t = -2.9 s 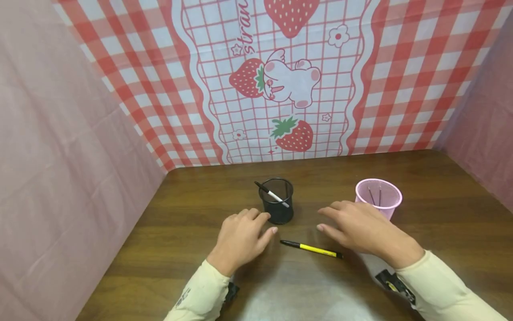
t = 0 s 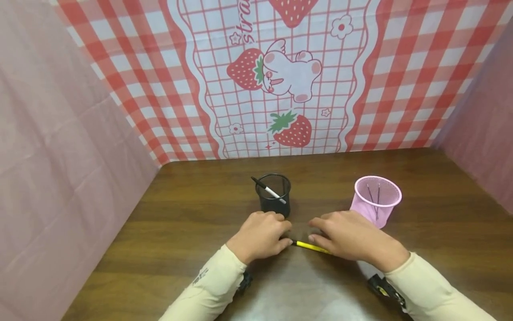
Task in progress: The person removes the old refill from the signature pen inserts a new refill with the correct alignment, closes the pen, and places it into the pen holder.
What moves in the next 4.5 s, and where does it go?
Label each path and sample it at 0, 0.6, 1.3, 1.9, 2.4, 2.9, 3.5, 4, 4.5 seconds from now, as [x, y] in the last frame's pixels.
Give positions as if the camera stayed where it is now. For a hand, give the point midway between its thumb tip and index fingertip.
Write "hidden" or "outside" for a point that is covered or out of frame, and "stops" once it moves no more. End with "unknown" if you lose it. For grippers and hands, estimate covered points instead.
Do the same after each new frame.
yellow pen barrel: [314, 248] [314, 248] [312, 244] [311, 243] [314, 240] [311, 233] [306, 226] [308, 222] [310, 223]
black pen grip with refill: [293, 243] [293, 243] [294, 245] [294, 242] [293, 240] [291, 235] [291, 226] [292, 223] [294, 223]
left hand: [293, 236] [295, 243] [290, 244] [289, 243] [289, 241] [288, 235] [290, 226] [291, 222] [293, 223]

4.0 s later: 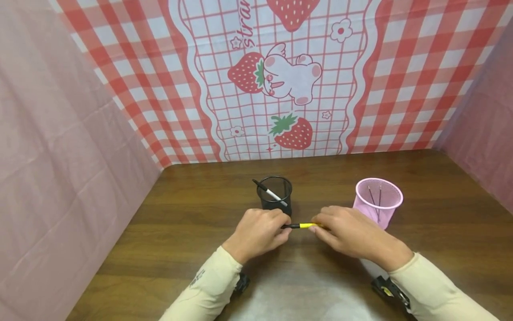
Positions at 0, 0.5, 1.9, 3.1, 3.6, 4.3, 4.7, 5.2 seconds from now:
black pen grip with refill: [293, 226] [294, 226] [295, 221] [297, 221] stops
left hand: [292, 224] [294, 225] [299, 221] [299, 221] [300, 221] [303, 219] stops

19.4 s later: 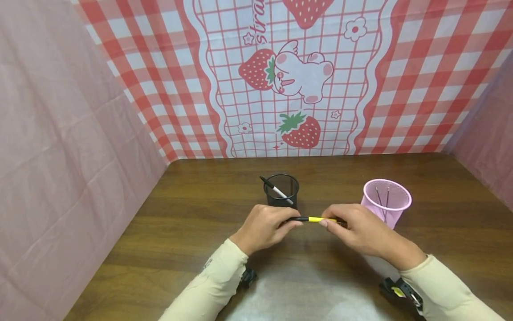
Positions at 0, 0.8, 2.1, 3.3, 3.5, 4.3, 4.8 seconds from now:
yellow pen barrel: [321, 219] [320, 218] [322, 214] [325, 210] [326, 210] [329, 208] [330, 206]
black pen grip with refill: [300, 218] [299, 216] [295, 214] [293, 212] [293, 212] [290, 210] [289, 210]
left hand: [304, 221] [303, 218] [299, 216] [297, 214] [297, 214] stops
right hand: [325, 223] [327, 220] [329, 218] [331, 212] [332, 211] [337, 209] [338, 206]

